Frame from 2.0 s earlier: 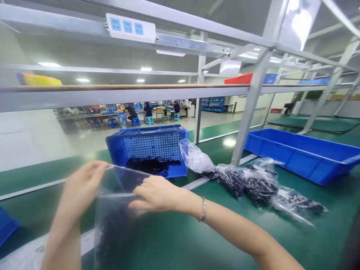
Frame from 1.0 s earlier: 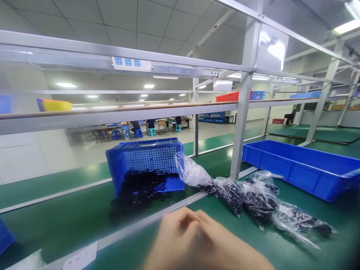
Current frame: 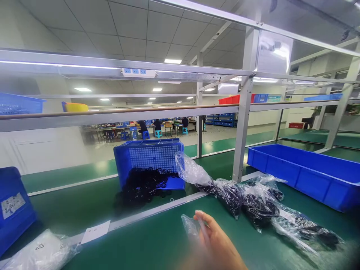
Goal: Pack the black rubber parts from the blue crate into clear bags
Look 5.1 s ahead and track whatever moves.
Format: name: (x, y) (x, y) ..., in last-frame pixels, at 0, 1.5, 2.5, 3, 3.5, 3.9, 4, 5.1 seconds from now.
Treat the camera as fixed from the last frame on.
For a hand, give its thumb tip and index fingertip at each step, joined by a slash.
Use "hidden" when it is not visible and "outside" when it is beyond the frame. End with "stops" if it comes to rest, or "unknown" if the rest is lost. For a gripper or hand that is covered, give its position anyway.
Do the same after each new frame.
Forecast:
clear plastic bag: (193, 231) (198, 226) (197, 232) (197, 237) (197, 242) hidden hidden hidden
left hand: (218, 245)/(219, 234) (204, 229)/(205, 230) (198, 229)/(197, 226) (197, 236)/(195, 236) (194, 234)/(194, 232) (201, 239)/(205, 239) (213, 244)/(219, 242) (140, 181)/(136, 179)

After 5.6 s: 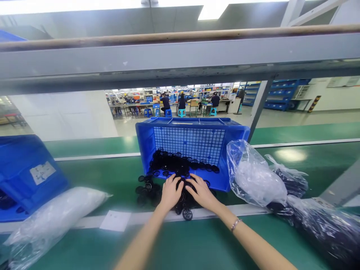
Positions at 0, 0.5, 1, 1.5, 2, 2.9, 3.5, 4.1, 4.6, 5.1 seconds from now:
black spoked rubber wheel: hidden hidden (196, 259) (196, 259) outside outside outside outside outside outside
left hand: (182, 183)/(181, 178) (178, 226)/(180, 210) (157, 213)/(161, 209) (155, 211)/(160, 209) (155, 212)/(160, 212) stops
right hand: (187, 187)/(186, 181) (210, 240)/(203, 229) outside outside outside outside outside outside/(181, 267) outside outside

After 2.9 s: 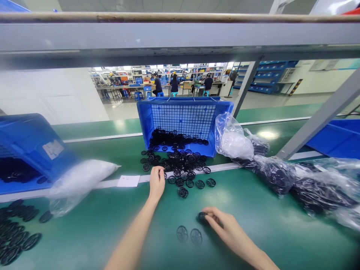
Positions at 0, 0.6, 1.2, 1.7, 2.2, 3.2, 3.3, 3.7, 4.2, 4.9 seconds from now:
black spoked rubber wheel: (202, 218) (207, 222) (198, 216) (191, 211) (184, 232) hidden hidden hidden hidden hidden
black spoked rubber wheel: (200, 184) (200, 184) (200, 184) (200, 184) (200, 184) (200, 184) (200, 183) (198, 210) (198, 225) (198, 225)
right hand: (208, 217)/(202, 215) (212, 218)/(203, 203) (188, 206)/(183, 196) (193, 209)/(191, 208) (190, 206)/(185, 207) (194, 211)/(186, 210) (199, 193)/(195, 188) (198, 210)/(196, 206) (197, 185)/(194, 181) (208, 195)/(203, 197)

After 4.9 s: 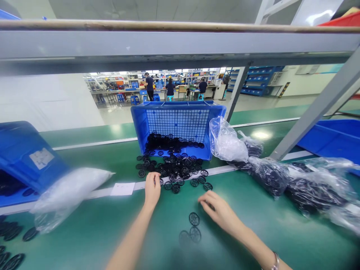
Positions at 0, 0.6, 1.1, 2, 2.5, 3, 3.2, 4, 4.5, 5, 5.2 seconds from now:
black spoked rubber wheel: (208, 187) (208, 215) hidden hidden hidden hidden hidden hidden hidden hidden hidden
black spoked rubber wheel: (195, 182) (195, 182) (195, 182) (187, 218) (185, 230) (185, 230) (185, 230) (185, 230) hidden hidden hidden
black spoked rubber wheel: (202, 180) (202, 180) (202, 180) (202, 180) (203, 180) (194, 220) (192, 230) stops
black spoked rubber wheel: hidden (205, 173) (205, 173) (205, 173) (205, 173) (205, 173) (205, 173) (205, 173) (205, 173) (196, 217) (198, 222)
left hand: (157, 175)/(161, 176) (159, 177)/(163, 177) (206, 248)/(209, 225) (168, 201)/(179, 203) (179, 210)/(190, 223) (173, 205)/(184, 215) (174, 206)/(185, 215) (177, 208)/(187, 215) (182, 210)/(193, 221) (179, 209)/(191, 217) (181, 210)/(192, 217)
right hand: (204, 202)/(200, 203) (209, 216)/(207, 212) (212, 234)/(204, 237) (193, 211)/(192, 211) (205, 183)/(203, 177) (196, 211)/(194, 212) (196, 213)/(192, 216) (196, 211)/(194, 215) (206, 186)/(204, 184) (201, 210)/(199, 209) (202, 220)/(200, 220)

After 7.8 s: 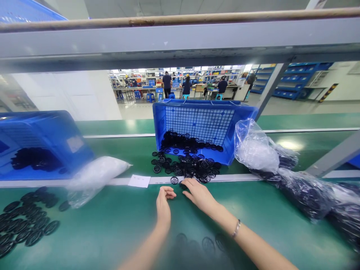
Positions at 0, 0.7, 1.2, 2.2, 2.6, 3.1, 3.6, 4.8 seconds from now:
black spoked rubber wheel: (183, 184) (191, 226) (192, 231) (192, 231) (192, 231) (192, 231) (192, 231) hidden
black spoked rubber wheel: (174, 180) (174, 180) (173, 180) (174, 231) (174, 231) (174, 231) (174, 231) hidden
black spoked rubber wheel: hidden (196, 182) (196, 182) (198, 182) (199, 222) hidden hidden hidden
black spoked rubber wheel: hidden hidden hidden hidden hidden (213, 180) (209, 218) hidden
left hand: (162, 187)/(172, 192) (163, 188)/(172, 192) (153, 183)/(163, 186) (154, 181)/(164, 185) (168, 183)/(174, 190) (203, 224)/(217, 235) (190, 201)/(202, 214) (187, 197)/(195, 203)
right hand: (185, 191)/(181, 187) (192, 215)/(191, 219) (174, 183)/(171, 185) (195, 188)/(193, 185) (202, 213)/(199, 221) (209, 180)/(209, 178) (218, 227)/(211, 228) unknown

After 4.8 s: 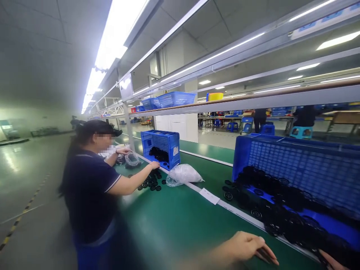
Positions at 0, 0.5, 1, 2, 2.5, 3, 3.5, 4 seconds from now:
black spoked rubber wheel: hidden hidden hidden (315, 243) (327, 266) outside hidden hidden
left hand: (263, 238)/(277, 260) (271, 247)/(279, 269) (276, 250)/(280, 267) outside outside outside outside outside

